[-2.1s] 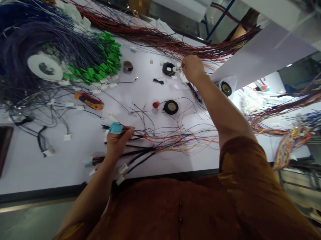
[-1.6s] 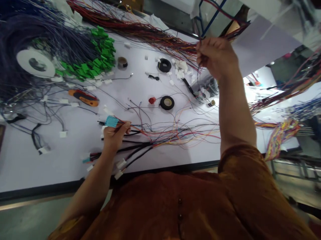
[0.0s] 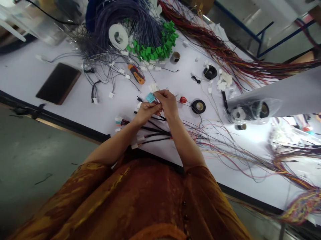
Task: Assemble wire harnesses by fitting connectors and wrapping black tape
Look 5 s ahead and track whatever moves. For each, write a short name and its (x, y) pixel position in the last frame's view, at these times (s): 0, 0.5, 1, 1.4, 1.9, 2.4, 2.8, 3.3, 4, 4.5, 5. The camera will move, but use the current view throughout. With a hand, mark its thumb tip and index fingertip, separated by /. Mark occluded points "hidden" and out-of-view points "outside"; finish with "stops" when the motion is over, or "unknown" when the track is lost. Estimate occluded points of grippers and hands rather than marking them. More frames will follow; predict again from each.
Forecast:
wire bundle with light blue connector: (150, 98) (152, 99) (152, 99) (151, 100) (151, 101) (154, 103) (150, 101) (144, 102) (150, 101) (154, 99) (149, 108)
thin wire lead with white connector: (154, 88) (156, 89) (156, 90) (153, 91) (154, 91) (158, 95) (153, 93) (145, 92) (153, 91) (159, 89) (151, 98)
black tape roll with tan core: (199, 107) (199, 107) (199, 107) (199, 107) (199, 107) (199, 107) (199, 107) (197, 106) (173, 106) (160, 122) (174, 110)
left hand: (164, 106)/(161, 111) (165, 107)/(161, 113) (165, 108)/(161, 113) (165, 108)/(161, 112) (165, 110)/(163, 110) (167, 113)/(162, 113) (164, 110)/(160, 111) (160, 109)/(157, 108) (164, 110)/(161, 108) (167, 108)/(164, 109) (165, 113)/(163, 113)
right hand: (154, 92)/(157, 95) (157, 95)/(159, 98) (157, 98)/(161, 102) (159, 98)/(159, 101) (165, 114)/(165, 120) (163, 101)/(161, 104) (163, 113)/(161, 114) (203, 107)/(205, 105) (178, 102)/(176, 99) (164, 130)/(164, 117) (178, 111)/(178, 104)

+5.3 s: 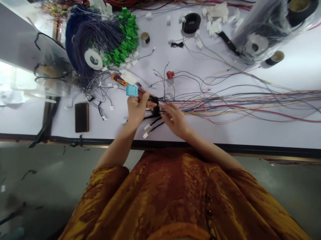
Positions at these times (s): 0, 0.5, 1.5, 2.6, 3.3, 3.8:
wire bundle with light blue connector: (132, 91) (169, 127) (130, 93) (132, 104) (137, 83) (160, 93)
thin wire lead with white connector: (130, 79) (181, 127) (128, 87) (129, 93) (128, 79) (171, 78)
black tape roll with tan core: (156, 109) (160, 105) (167, 98) (166, 94) (168, 110) (151, 98)
left hand: (151, 92)/(153, 97) (162, 117)/(166, 118) (151, 98)/(150, 103) (153, 101)/(154, 106) (160, 95)/(157, 100) (164, 103)/(164, 104)

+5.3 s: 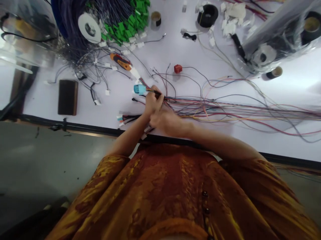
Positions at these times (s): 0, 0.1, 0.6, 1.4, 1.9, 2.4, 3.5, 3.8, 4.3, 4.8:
wire bundle with light blue connector: (140, 89) (137, 87) (135, 81) (134, 90) (136, 95) (135, 98) (135, 94) stops
thin wire lead with white connector: (135, 74) (135, 75) (129, 88) (135, 83) (139, 88) (135, 91) (136, 86) stops
red connector with wires: (178, 69) (178, 69) (178, 69) (178, 69) (178, 69) (178, 69) (158, 91) (155, 91) stops
left hand: (163, 96)/(160, 97) (163, 98)/(162, 96) (164, 98)/(161, 101) (164, 101)/(163, 102) (165, 103)/(160, 105) (157, 100)/(156, 100) (155, 71)/(159, 80) (154, 79)/(153, 85) (151, 77)/(152, 85) (153, 77)/(153, 82)
right hand: (155, 118)/(155, 122) (156, 109)/(159, 114) (166, 102)/(165, 97) (176, 107)/(178, 106) (179, 108)/(180, 110) (180, 112)/(181, 112) (173, 84)/(173, 89) (182, 110)/(181, 114) (177, 109)/(176, 108) (186, 107)/(190, 112)

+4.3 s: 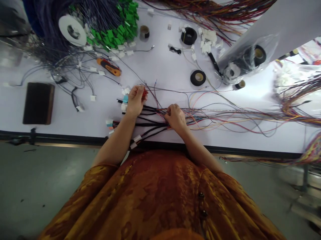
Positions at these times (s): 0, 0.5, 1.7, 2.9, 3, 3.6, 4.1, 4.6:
red connector with wires: (144, 95) (145, 95) (144, 87) (146, 97) (147, 96) (138, 90) stops
left hand: (143, 83)/(144, 90) (144, 83)/(145, 88) (142, 84)/(141, 81) (143, 81)/(148, 94) (144, 81)/(148, 95) (130, 78)/(141, 86) (133, 84)/(143, 88) (135, 82)/(143, 88)
right hand: (168, 113)/(167, 113) (177, 111)/(180, 116) (154, 89)/(154, 92) (152, 93)/(151, 97) (152, 93)/(152, 97) (191, 114)/(192, 119) (185, 128)/(185, 129) (184, 125)/(184, 126)

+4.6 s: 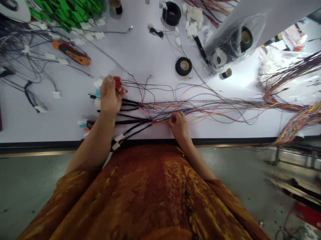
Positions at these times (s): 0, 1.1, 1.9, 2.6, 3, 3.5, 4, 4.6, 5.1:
red connector with wires: (117, 83) (118, 83) (118, 84) (117, 84) (120, 85) (125, 87) (122, 87) (109, 82) (111, 82)
thin yellow wire: (168, 121) (193, 118) (182, 112) (156, 97) (158, 99) (159, 100) (158, 101) (151, 102) (155, 105)
left hand: (108, 73)/(118, 80) (112, 73)/(118, 80) (104, 67)/(120, 81) (105, 68)/(121, 83) (111, 73)/(124, 83) (121, 79)/(129, 86) (107, 68)/(124, 83) (96, 74)/(113, 74) (97, 73)/(113, 73)
right hand: (171, 119)/(170, 120) (198, 111)/(196, 126) (208, 72)/(204, 62) (133, 83)/(134, 89) (129, 85)/(129, 90) (131, 88)/(133, 93) (129, 90)/(132, 93) (188, 109)/(186, 114) (180, 109)/(179, 113)

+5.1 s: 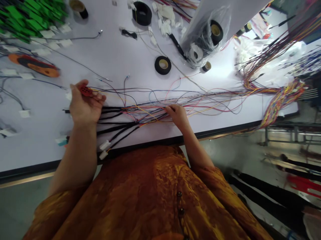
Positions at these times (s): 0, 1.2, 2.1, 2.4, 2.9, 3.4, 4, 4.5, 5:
left hand: (68, 84)/(87, 82) (64, 84)/(87, 82) (57, 84)/(85, 82) (58, 84)/(86, 83) (58, 86)/(86, 82) (55, 89)/(86, 83) (55, 83)/(85, 83) (68, 85)/(87, 83) (71, 85)/(86, 83)
right hand: (166, 108)/(166, 112) (176, 110)/(176, 115) unknown

